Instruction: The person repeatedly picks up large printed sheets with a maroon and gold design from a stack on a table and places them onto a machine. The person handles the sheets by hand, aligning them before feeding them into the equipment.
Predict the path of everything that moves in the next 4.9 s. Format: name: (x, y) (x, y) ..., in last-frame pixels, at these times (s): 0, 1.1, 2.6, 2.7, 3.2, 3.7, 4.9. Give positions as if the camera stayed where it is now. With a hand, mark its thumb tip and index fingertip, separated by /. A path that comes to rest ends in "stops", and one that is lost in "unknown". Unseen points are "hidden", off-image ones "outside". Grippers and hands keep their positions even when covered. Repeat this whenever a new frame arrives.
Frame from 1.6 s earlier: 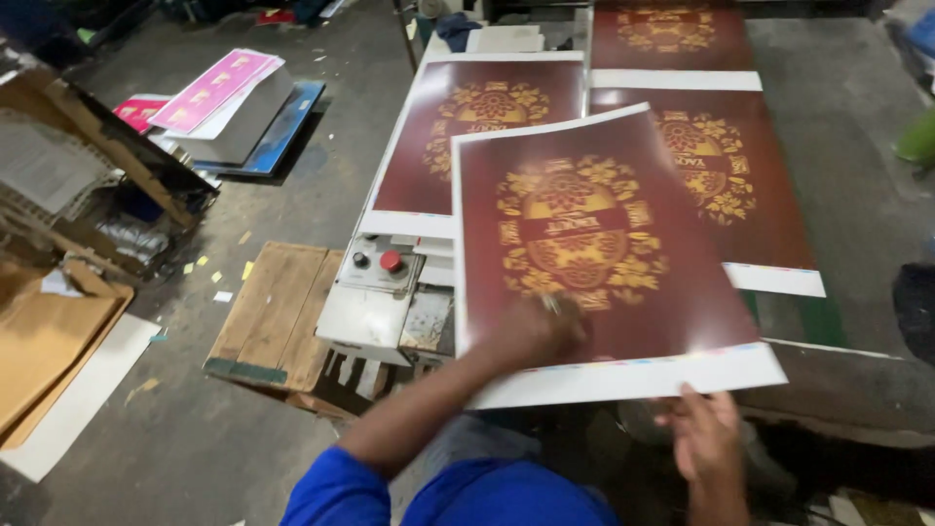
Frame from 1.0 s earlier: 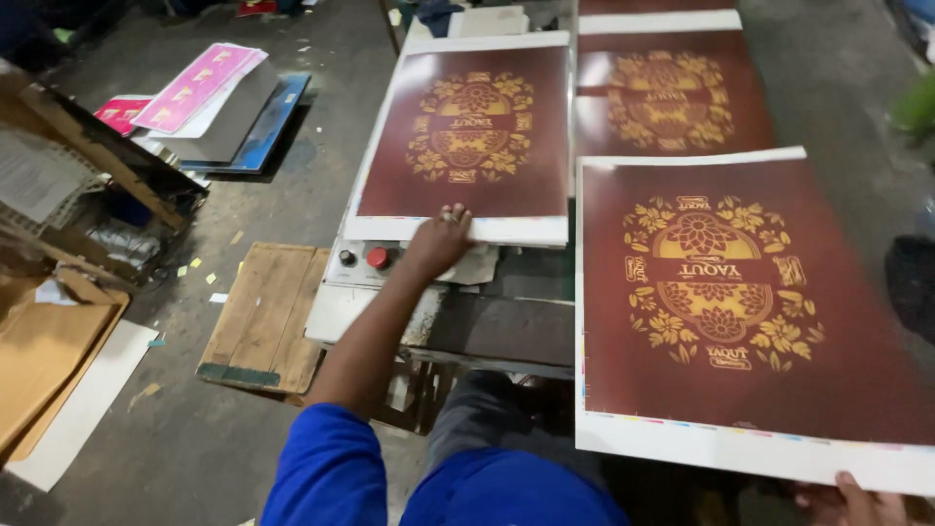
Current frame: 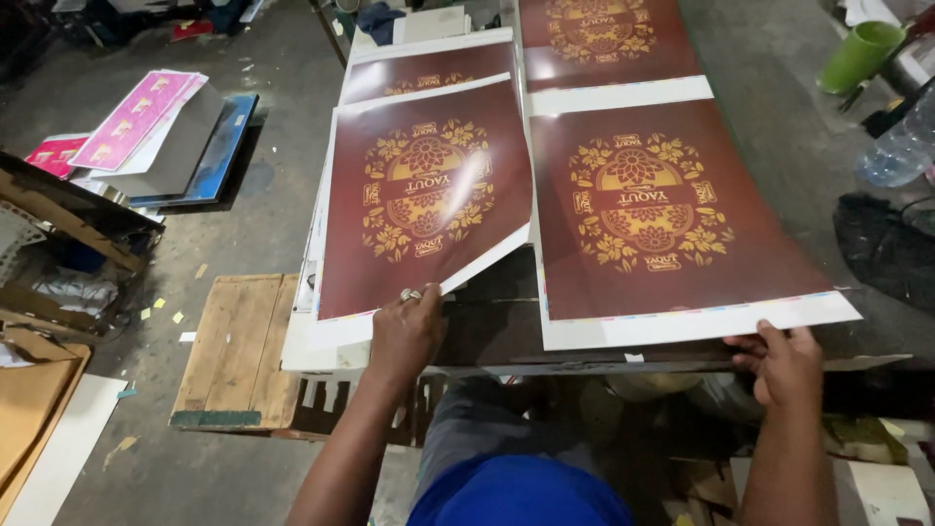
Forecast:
maroon and gold printed sheet: (643, 200) outside outside outside outside hidden hidden
maroon and gold printed sheet: (427, 190) (632, 229) outside stops
maroon and gold printed sheet: (431, 79) (431, 79) (405, 129) (444, 158) (531, 214) (634, 239) (633, 147)
maroon and gold printed sheet: hidden hidden (290, 180) (290, 180) (290, 180) (290, 180) (414, 95)
left hand: (436, 309)/(433, 291) (460, 254)/(430, 211) (404, 251)/(406, 233) (478, 304)/(488, 277) (402, 292)/(398, 285) (326, 285)/(302, 279) (435, 262)/(439, 232)
right hand: (763, 325)/(765, 314) (768, 389)/(773, 371) (755, 338)/(761, 325) (658, 352)/(657, 334) (682, 343)/(687, 331) (815, 402)/(815, 376) (761, 289)/(758, 282)

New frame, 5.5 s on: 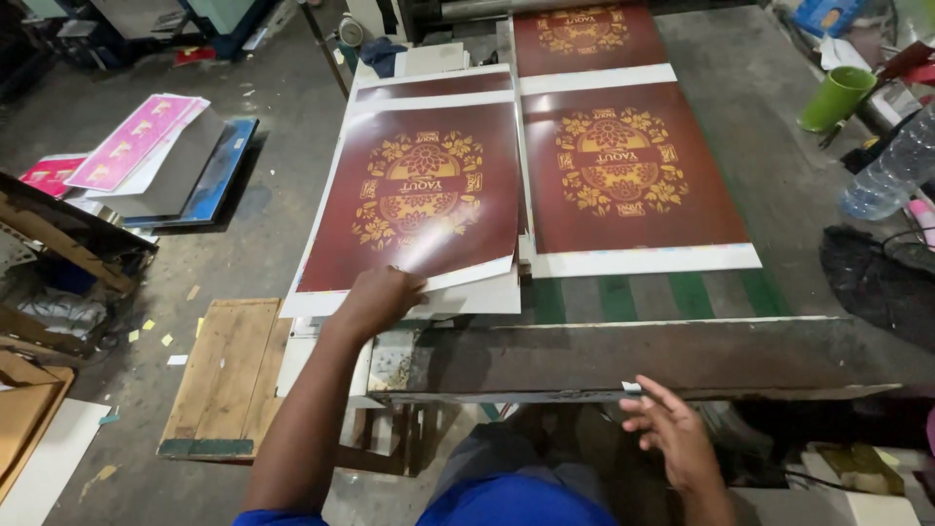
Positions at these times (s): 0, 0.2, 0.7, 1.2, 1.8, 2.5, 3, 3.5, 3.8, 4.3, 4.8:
maroon and gold printed sheet: (418, 190) (419, 194) (508, 271) (672, 291) (637, 206) (582, 91) stops
maroon and gold printed sheet: hidden (477, 255) (477, 255) (409, 190) (420, 214) (495, 255) (643, 284) (647, 289) (638, 246) (602, 113) (602, 113)
maroon and gold printed sheet: hidden hidden hidden hidden (507, 296) (507, 296) (410, 212) (418, 225) (423, 233) (457, 266) (541, 296)
left hand: (425, 298)/(417, 293) (394, 257)/(395, 256) (523, 364)/(529, 346) (406, 305)/(410, 281) (406, 328)/(413, 309) (554, 411)/(557, 374) (446, 353)/(440, 298) (426, 336)/(426, 317) (428, 346)/(429, 329) (500, 391)/(503, 368) (490, 292)/(492, 287)
right hand: (649, 401)/(642, 381) (609, 387)/(600, 365) (608, 381)/(612, 359) (792, 446)/(792, 434) (717, 302)/(715, 296) (579, 381)/(566, 374) (788, 435)/(796, 417) (776, 433)/(784, 423) (750, 354)/(758, 343) (680, 388)/(683, 368) (691, 419)/(689, 408)

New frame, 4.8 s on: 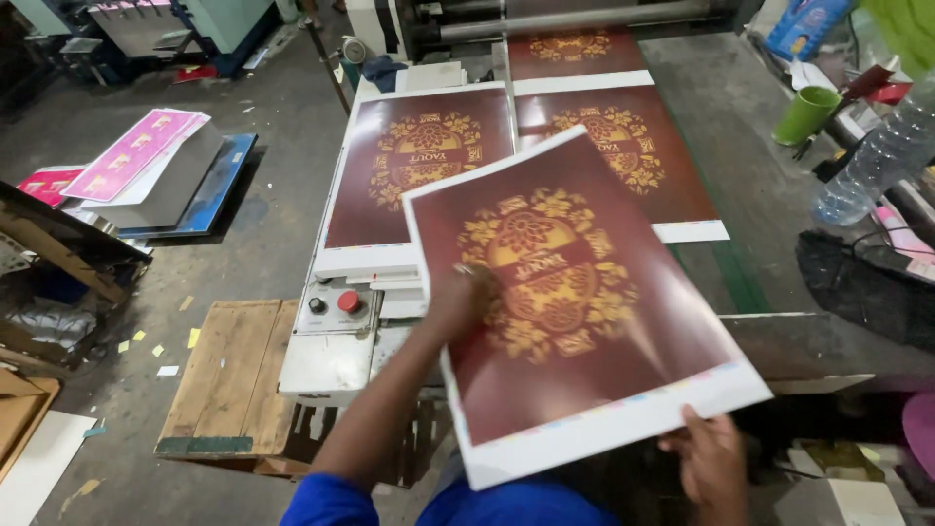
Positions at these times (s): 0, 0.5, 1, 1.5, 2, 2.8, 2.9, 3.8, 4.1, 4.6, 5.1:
maroon and gold printed sheet: (548, 272) (664, 278) (663, 246) (578, 83) (578, 83) (578, 83) (578, 83) (578, 83) (578, 83) (578, 83) hidden
maroon and gold printed sheet: (425, 152) (429, 163) (446, 205) (456, 216) (517, 244) (670, 299) (671, 301) (587, 95) stops
maroon and gold printed sheet: hidden hidden (455, 122) (455, 122) (455, 122) (427, 164) (427, 164) (442, 211) (491, 226) (584, 260) (673, 291)
left hand: (493, 287)/(494, 283) (442, 269)/(428, 239) (427, 300)/(423, 306) (449, 330)/(447, 315) (576, 389)/(570, 356) (428, 259)/(425, 250) (413, 251)/(418, 251) (436, 342)/(434, 317) (529, 391)/(533, 368) (461, 263)/(450, 233) (424, 231)/(423, 234)
right hand: (685, 408)/(683, 398) (818, 462)/(813, 453) (774, 411)/(775, 403) (737, 348)/(756, 337) (615, 385)/(605, 373) (814, 477)/(819, 456) (812, 480)/(814, 464) (724, 339)/(721, 331) (596, 408)/(591, 372) (734, 425)/(735, 405) (819, 486)/(822, 467)

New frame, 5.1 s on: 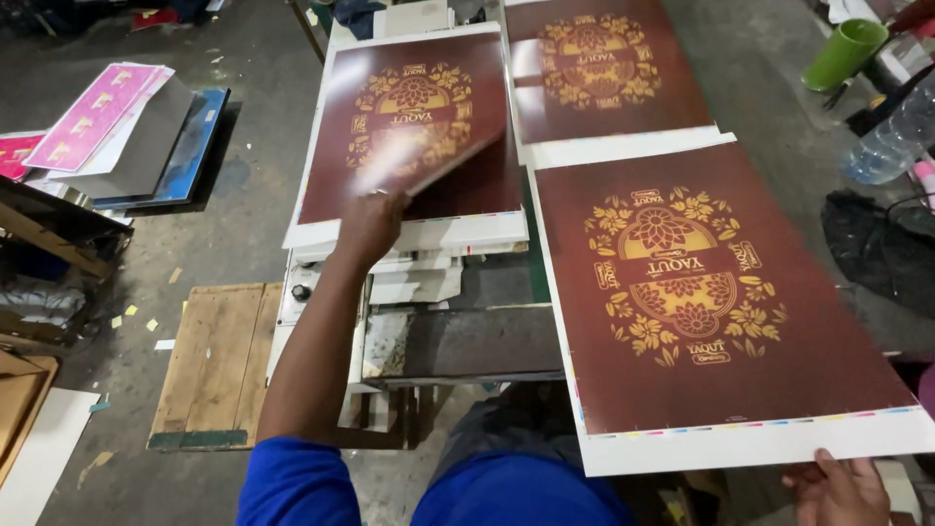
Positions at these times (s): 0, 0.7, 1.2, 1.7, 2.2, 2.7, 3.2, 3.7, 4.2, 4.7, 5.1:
maroon and gold printed sheet: (684, 275) (636, 216) (588, 94) (588, 94) (588, 94) (588, 94) (588, 94) (588, 94) hidden hidden hidden
maroon and gold printed sheet: (412, 120) (343, 342) (469, 307) (649, 269) (678, 288) (644, 245) (628, 85) stops
maroon and gold printed sheet: (475, 183) (475, 183) (475, 183) (475, 183) (411, 128) (421, 208) (476, 249) (576, 260) (685, 293) (678, 286) (646, 226)
maroon and gold printed sheet: hidden hidden hidden hidden (395, 137) (395, 137) (395, 137) (395, 137) (410, 141) (435, 172) (454, 237)
left hand: (409, 204)/(408, 208) (435, 321)/(435, 310) (577, 390)/(574, 370) (443, 244)/(422, 195) (392, 198)/(391, 203) (424, 324)/(419, 318) (517, 381)/(517, 357) (471, 270)/(472, 251) (432, 243)/(402, 226) (410, 243)/(399, 259) (444, 310)/(439, 317)
right hand: (819, 452)/(823, 432) (743, 327)/(745, 315) (616, 374)/(612, 353) (784, 424)/(785, 409) (810, 454)/(810, 443) (762, 365)/(767, 352) (653, 382)/(650, 360) (699, 404)/(695, 391) (802, 462)/(805, 445) (774, 445)/(774, 432) (730, 340)/(728, 330)

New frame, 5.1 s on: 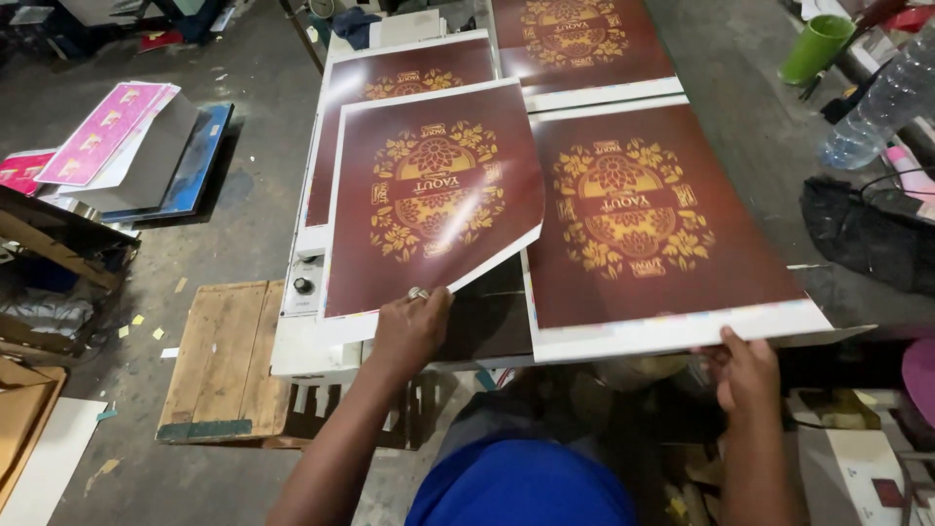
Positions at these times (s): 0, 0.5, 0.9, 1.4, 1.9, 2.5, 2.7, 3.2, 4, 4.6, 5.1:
maroon and gold printed sheet: (633, 209) (523, 7) (523, 7) (523, 7) (523, 7) (523, 7) (523, 7) (523, 7) hidden hidden hidden
maroon and gold printed sheet: (435, 191) (488, 272) (535, 271) (665, 280) (654, 264) (593, 193) (559, 12) stops
maroon and gold printed sheet: (409, 80) (409, 80) (409, 80) (406, 132) (409, 137) (416, 212) (422, 232) (515, 240) (661, 277) (631, 201) (624, 151)
maroon and gold printed sheet: hidden hidden hidden hidden (346, 113) (346, 113) (346, 113) (346, 113) (407, 133) (413, 191) (431, 194)
left hand: (443, 298)/(439, 305) (548, 390)/(542, 375) (532, 316)/(523, 306) (432, 243)/(414, 222) (403, 200)/(397, 210) (447, 326)/(443, 315) (489, 370)/(486, 351) (515, 314)/(513, 307) (394, 211)/(399, 211) (399, 315)/(402, 301) (400, 331)/(405, 308)
right hand: (727, 326)/(725, 318) (628, 391)/(625, 369) (674, 388)/(668, 380) (794, 447)/(796, 430) (797, 428)/(794, 418) (735, 303)/(735, 294) (682, 345)/(680, 330) (663, 372)/(664, 357) (803, 445)/(810, 429) (754, 320)/(759, 306) (723, 243)/(721, 236)

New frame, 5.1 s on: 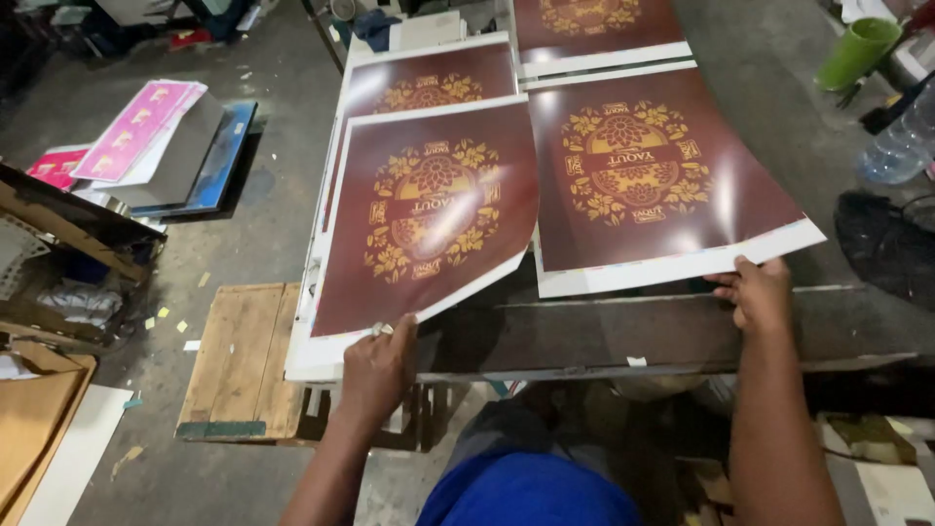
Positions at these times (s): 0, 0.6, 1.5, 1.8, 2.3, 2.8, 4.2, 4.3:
maroon and gold printed sheet: (636, 162) (585, 38) (585, 38) (585, 38) (585, 38) (585, 38) hidden hidden
maroon and gold printed sheet: (434, 207) (484, 224) (683, 265) (663, 228) (628, 175) (576, 15) stops
maroon and gold printed sheet: (428, 89) (428, 89) (419, 136) (421, 156) (409, 189) (417, 204) (646, 230) (639, 209)
maroon and gold printed sheet: hidden hidden hidden (402, 75) (402, 75) (402, 75) (409, 123) (415, 142)
left hand: (403, 341)/(408, 318) (524, 375)/(525, 348) (434, 241)/(428, 227) (417, 240)/(416, 243) (394, 319)/(396, 304) (443, 341)/(444, 320) (410, 211)/(406, 215) (407, 232)/(404, 241)
right hand: (738, 256)/(736, 249) (596, 367)/(591, 347) (811, 436)/(811, 424) (777, 377)/(784, 363) (728, 290)/(731, 282) (700, 237)/(718, 228) (779, 372)/(789, 359) (769, 341)/(779, 326)

